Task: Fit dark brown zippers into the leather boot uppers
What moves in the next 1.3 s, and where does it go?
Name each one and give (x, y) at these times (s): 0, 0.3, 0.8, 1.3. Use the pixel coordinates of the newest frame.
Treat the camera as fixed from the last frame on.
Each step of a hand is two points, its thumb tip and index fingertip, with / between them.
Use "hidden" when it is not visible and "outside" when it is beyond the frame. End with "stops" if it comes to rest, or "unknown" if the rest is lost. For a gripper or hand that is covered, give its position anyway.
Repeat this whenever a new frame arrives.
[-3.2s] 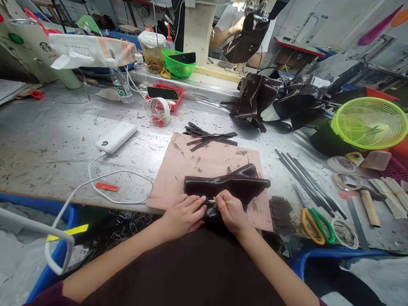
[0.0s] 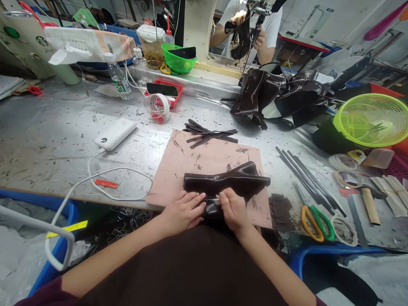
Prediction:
dark brown leather boot upper: (214, 211) (214, 211) (212, 212) (219, 197)
left hand: (202, 216)/(204, 205) (202, 215)/(204, 205) (202, 216)/(205, 205) (193, 191)/(189, 186)
right hand: (222, 193)/(219, 202) (222, 194)/(220, 203) (218, 198)/(215, 205) (290, 169)/(292, 173)

